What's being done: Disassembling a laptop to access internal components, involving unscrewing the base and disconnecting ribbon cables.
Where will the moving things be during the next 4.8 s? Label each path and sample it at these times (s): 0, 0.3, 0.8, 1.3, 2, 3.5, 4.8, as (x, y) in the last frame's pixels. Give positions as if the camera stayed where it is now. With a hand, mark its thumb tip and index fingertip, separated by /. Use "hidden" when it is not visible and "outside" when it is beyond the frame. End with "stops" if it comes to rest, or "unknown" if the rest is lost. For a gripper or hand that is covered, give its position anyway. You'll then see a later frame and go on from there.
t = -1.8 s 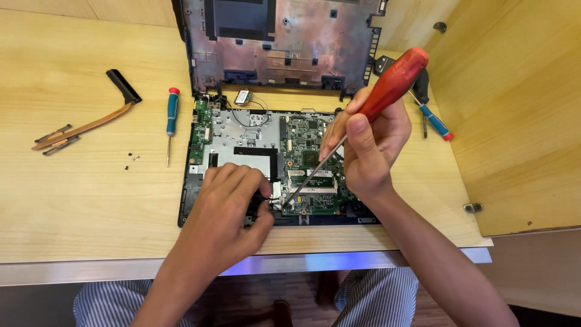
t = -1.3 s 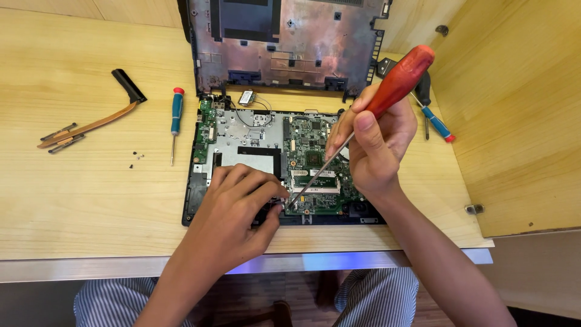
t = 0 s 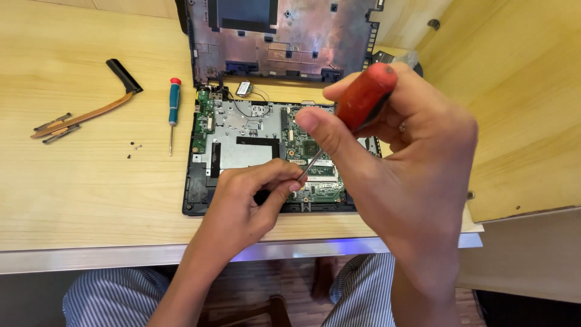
large red-handled screwdriver: (352, 111) (332, 131) (344, 116) (336, 123) (344, 119) (370, 159) (322, 125)
left hand: (294, 183)/(304, 183) (302, 185)/(316, 164) (317, 182)/(308, 180) (313, 180)/(296, 189) (302, 184)/(302, 180) (300, 193)/(308, 187) (303, 188)/(290, 191)
right hand: (295, 116)/(322, 95) (300, 150)/(291, 121) (307, 134)/(330, 66) (302, 148)/(310, 124) (319, 138)/(321, 131) (328, 166)/(347, 132) (291, 157)/(295, 135)

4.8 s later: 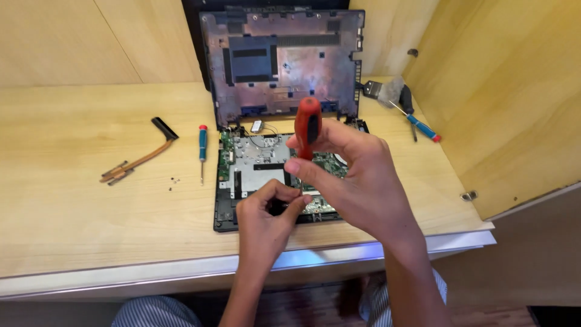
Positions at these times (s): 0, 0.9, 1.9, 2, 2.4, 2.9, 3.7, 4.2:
large red-handled screwdriver: (307, 138) (376, 113) (428, 150) (432, 151) (451, 157) (452, 129) (465, 118) (461, 127)
left hand: (308, 196)/(298, 200) (283, 197)/(288, 183) (244, 182)/(242, 162) (288, 201)/(278, 187) (301, 216)/(295, 199) (360, 180)/(366, 167) (404, 190)/(412, 185) (399, 192)/(410, 185)
right hand: (287, 162)/(289, 148) (363, 118)/(362, 104) (422, 146)/(417, 144) (425, 147)/(418, 145) (445, 154)/(440, 152) (442, 125)/(443, 122) (441, 121)/(447, 116) (435, 130)/(439, 129)

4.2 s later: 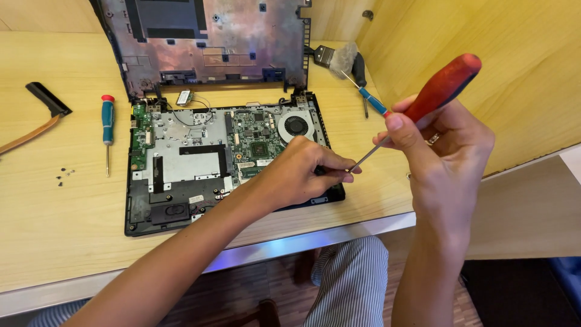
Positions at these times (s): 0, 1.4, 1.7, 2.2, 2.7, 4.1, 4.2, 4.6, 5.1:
large red-handled screwdriver: (418, 109) (407, 106) (419, 110) (415, 126) (420, 119) (392, 112) (395, 116) (399, 125) (411, 121)
left hand: (348, 178)/(360, 170) (352, 175)/(363, 172) (346, 176)/(362, 173) (350, 174)/(362, 172) (352, 177)/(351, 177) (358, 182)/(340, 176) (358, 181)/(350, 174) stops
right hand: (388, 111)/(393, 110) (384, 122)/(383, 101) (384, 118)/(391, 110) (397, 140)/(390, 112) (386, 124)/(396, 104) (375, 145)/(367, 114) (367, 141)/(365, 127) (361, 155)/(359, 149) (349, 159)/(352, 138)

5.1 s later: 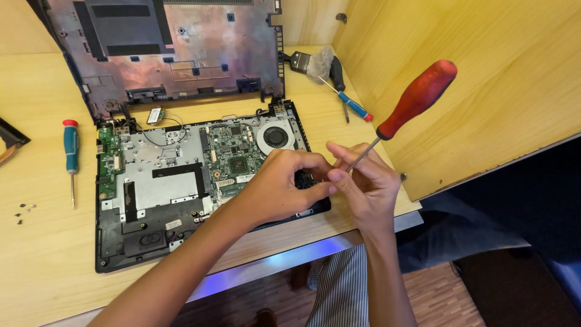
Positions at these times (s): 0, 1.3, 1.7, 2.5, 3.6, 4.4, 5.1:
large red-handled screwdriver: (389, 128) (404, 126) (407, 136) (409, 137) (383, 128) stops
right hand: (330, 170)/(331, 148) (342, 165)/(346, 138) (339, 166)/(344, 142) (340, 165)/(341, 146) (381, 120)/(396, 88) (379, 114)/(398, 93) (369, 117)/(390, 93)

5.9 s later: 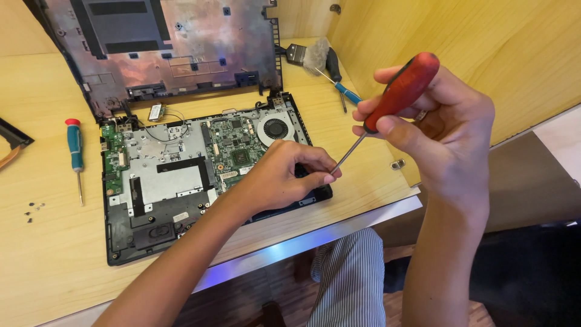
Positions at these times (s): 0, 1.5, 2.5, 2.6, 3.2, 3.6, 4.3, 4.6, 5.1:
large red-handled screwdriver: (379, 115) (392, 117) (385, 112) (384, 113) (374, 123) (383, 113) (380, 116) (436, 110) (369, 107)
left hand: (332, 179)/(340, 177) (334, 177)/(343, 174) (332, 175)/(340, 174) (332, 176)/(339, 174) (335, 182)/(330, 180) (335, 177)/(338, 178) (338, 183)/(326, 180) (316, 186)/(321, 184) (320, 184)/(322, 177)
right hand: (375, 118)/(379, 80) (394, 116)/(408, 72) (384, 109)/(397, 69) (384, 110)/(394, 68) (373, 132)/(388, 53) (360, 120)/(359, 106) (358, 111)/(349, 111) (422, 90)/(408, 96) (353, 91)/(351, 96)

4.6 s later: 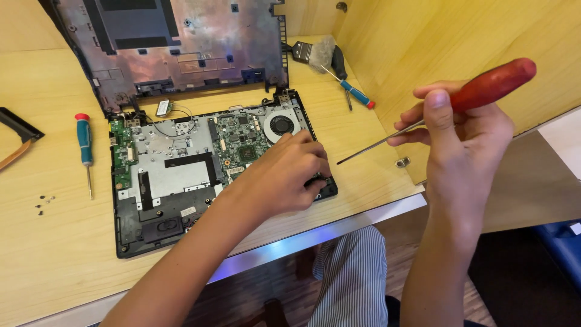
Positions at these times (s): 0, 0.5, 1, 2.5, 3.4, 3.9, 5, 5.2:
large red-handled screwdriver: (445, 107) (376, 104) (337, 121) (340, 120) (338, 118) (329, 121) stops
left hand: (321, 183)/(326, 181) (325, 181)/(327, 174) (327, 179)/(327, 168) (319, 186)/(321, 180) (315, 179)/(324, 173) (322, 172)/(320, 167) (318, 176)/(320, 175) (320, 175)/(321, 171)
right hand: (431, 87)/(416, 94) (361, 88)/(358, 94) (322, 114)/(324, 111) (327, 117)/(327, 113) (326, 118)/(325, 112) (317, 121)/(318, 117) (322, 122)/(321, 118) (323, 122)/(321, 120)

